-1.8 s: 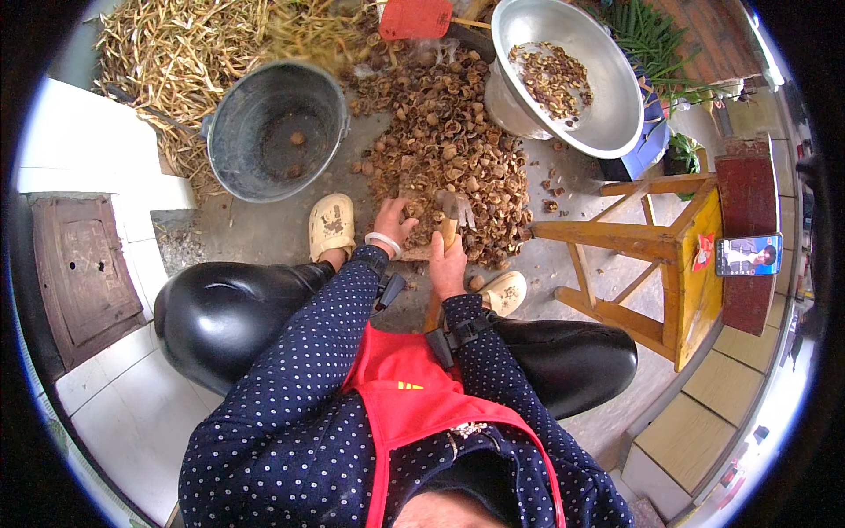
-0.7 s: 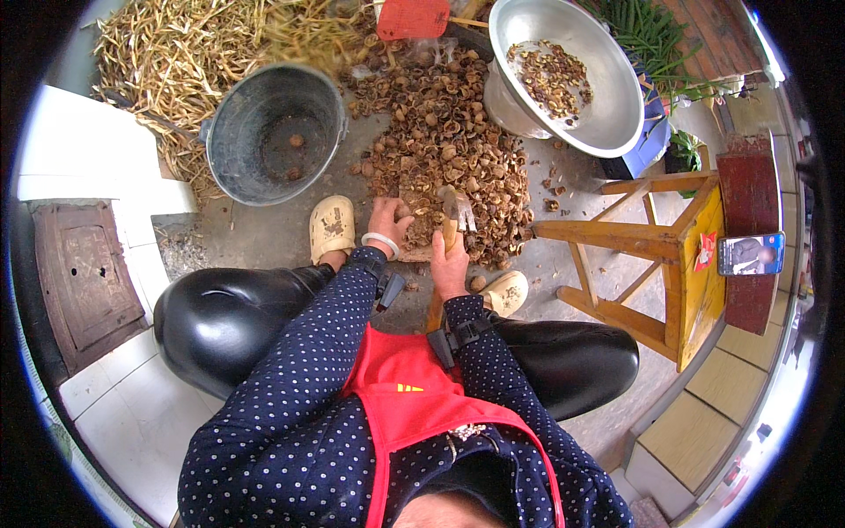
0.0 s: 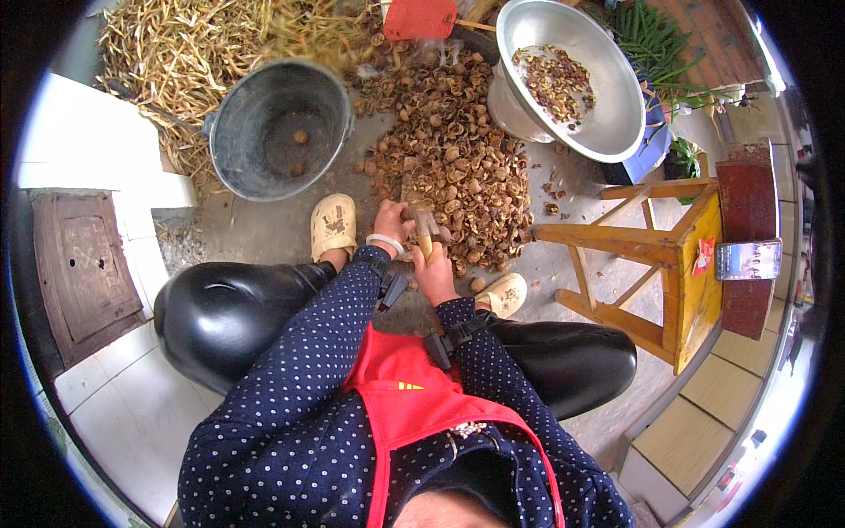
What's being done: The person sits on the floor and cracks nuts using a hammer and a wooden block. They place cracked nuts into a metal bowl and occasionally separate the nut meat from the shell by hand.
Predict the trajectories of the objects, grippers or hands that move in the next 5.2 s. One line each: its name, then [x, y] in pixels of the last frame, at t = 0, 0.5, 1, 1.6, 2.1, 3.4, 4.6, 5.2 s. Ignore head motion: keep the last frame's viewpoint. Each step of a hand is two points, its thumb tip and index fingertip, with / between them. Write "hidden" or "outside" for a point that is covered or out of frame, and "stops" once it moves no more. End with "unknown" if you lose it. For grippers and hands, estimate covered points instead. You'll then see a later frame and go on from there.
claw hammer with wooden handle: [426, 247] [436, 242] [427, 245] [439, 241] [443, 238] [460, 236] [453, 235] [463, 235]
brown walnut: [408, 214] [411, 213] [409, 215] [412, 215] [400, 211] [422, 200] hidden hidden
left hand: [413, 224]/[404, 207] [414, 223]/[404, 205] [415, 227]/[406, 210] [417, 227]/[408, 206] [412, 219]/[404, 205] [432, 208]/[433, 193] [416, 214]/[410, 204] [360, 61]/[356, 64]
right hand: [414, 247]/[428, 247] [423, 240]/[434, 241] [417, 246]/[430, 244] [427, 240]/[438, 242] [431, 235]/[439, 234] [448, 228]/[454, 229] [439, 232]/[447, 233] [451, 226]/[457, 220]

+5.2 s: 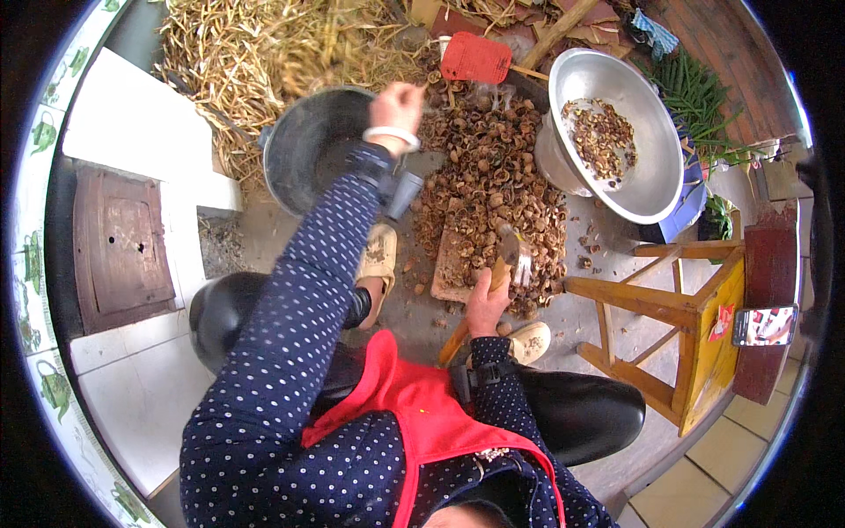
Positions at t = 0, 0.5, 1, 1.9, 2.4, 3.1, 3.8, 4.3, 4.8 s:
claw hammer with wooden handle: [496, 280] [487, 278] [477, 273] [477, 281] [473, 286] [467, 286] [470, 288] [463, 293] [479, 287]
left hand: [417, 99]/[413, 101] [348, 193]/[350, 169] [341, 148]/[344, 138] [446, 258]/[439, 248] [451, 264]/[447, 249] stops
right hand: [486, 270]/[493, 264] [476, 268]/[478, 272] [469, 262]/[476, 265] [467, 278]/[478, 278] [462, 284]/[470, 288] [457, 288]/[470, 289] [458, 285]/[471, 287] [454, 289]/[466, 289] [467, 285]/[476, 286]

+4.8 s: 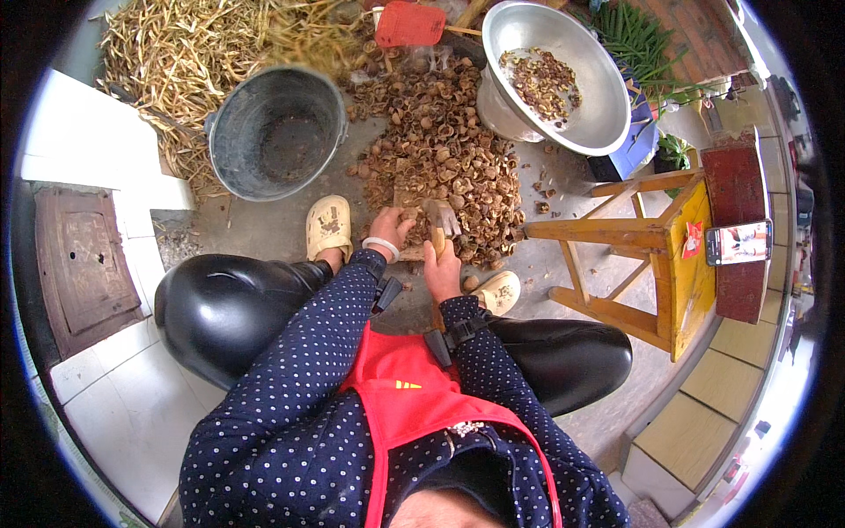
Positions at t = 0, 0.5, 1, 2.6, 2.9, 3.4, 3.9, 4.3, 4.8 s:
claw hammer with wooden handle: [438, 243] [436, 240] [439, 239] [429, 248] [428, 249] [435, 241] [435, 242] [452, 236] [457, 234]
right hand: [426, 242]/[435, 243] [424, 239]/[435, 243] [428, 239]/[438, 243] [418, 250]/[430, 252] [416, 249]/[429, 245] [423, 241]/[434, 238] [423, 244]/[433, 241] [440, 229]/[445, 229] [446, 226]/[452, 220]

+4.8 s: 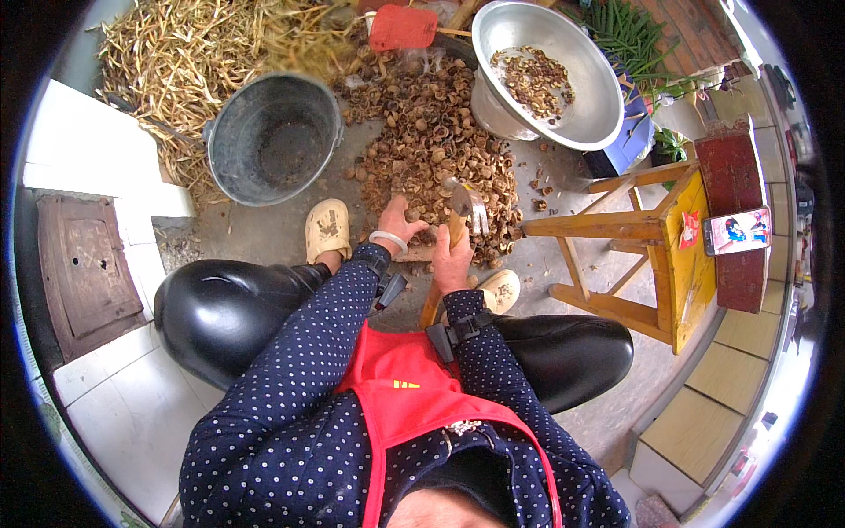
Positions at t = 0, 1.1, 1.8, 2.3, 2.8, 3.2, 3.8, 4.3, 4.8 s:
claw hammer with wooden handle: [454, 234] [449, 230] [455, 221] [428, 171] [246, 147] [258, 174] [277, 183] stops
left hand: [425, 224]/[405, 207] [392, 191]/[397, 194] [417, 172]/[417, 170] [381, 180]/[380, 165] [228, 170]/[216, 163] [243, 188]/[238, 172] [397, 190]/[399, 189] [395, 210]/[396, 202] [398, 199]/[399, 189]
right hand: [443, 226]/[449, 220] [436, 223]/[441, 222] [440, 210]/[446, 206] [431, 159]/[445, 143] [518, 194]/[514, 191] [460, 224]/[463, 229] [447, 217]/[451, 220] [560, 204]/[562, 201] [559, 213]/[562, 205]

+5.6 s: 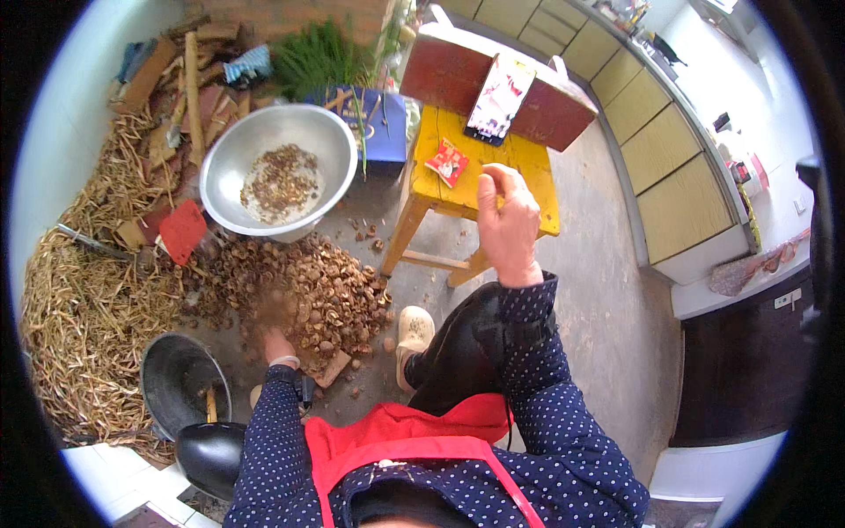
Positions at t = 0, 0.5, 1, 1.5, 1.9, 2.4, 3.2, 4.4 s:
thin metal nut pick: hidden hidden hidden [540, 123] [531, 192] [414, 228] [276, 274] [265, 283]
cracked walnut piece: hidden hidden hidden hidden hidden [235, 321] [273, 284] hidden
left hand: [283, 342]/[273, 330] [284, 337]/[282, 333] [284, 336]/[277, 331] [244, 305]/[243, 303] [86, 297]/[87, 297] [224, 319]/[229, 310] [260, 280]/[270, 274] [262, 300]/[269, 292]
right hand: [482, 181]/[486, 174] [509, 185]/[512, 180] [517, 147]/[513, 127] [549, 138]/[556, 102] [536, 205]/[533, 172] [270, 307]/[255, 300] [285, 272]/[283, 279] [269, 297]/[277, 298]

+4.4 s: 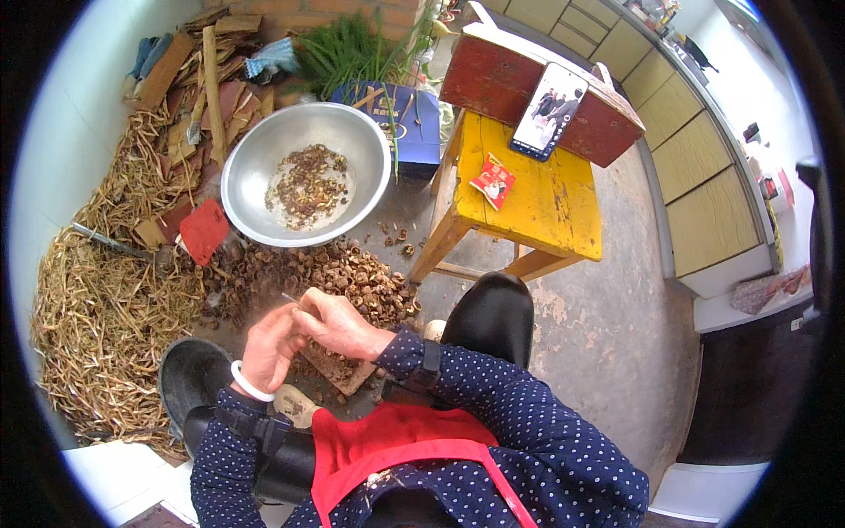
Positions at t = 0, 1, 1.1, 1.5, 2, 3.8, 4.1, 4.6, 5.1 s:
thin metal nut pick: [292, 300] [289, 304] [289, 304] [290, 306] [295, 312] [301, 216] stops
cracked walnut piece: hidden [277, 302] [279, 301] [279, 303] [280, 309] [295, 210] stops
left hand: [289, 317]/[297, 308] [276, 307]/[279, 291] [278, 308]/[281, 292] [282, 308]/[279, 292] [286, 313]/[282, 298] [298, 213]/[297, 201] [295, 220]/[297, 207] [292, 218]/[296, 209] [286, 214]/[297, 207]
right hand: [296, 314]/[305, 314] [314, 314]/[303, 302] [314, 313]/[304, 302] [316, 314]/[304, 304] [315, 321]/[305, 310] [316, 230]/[308, 220] stops

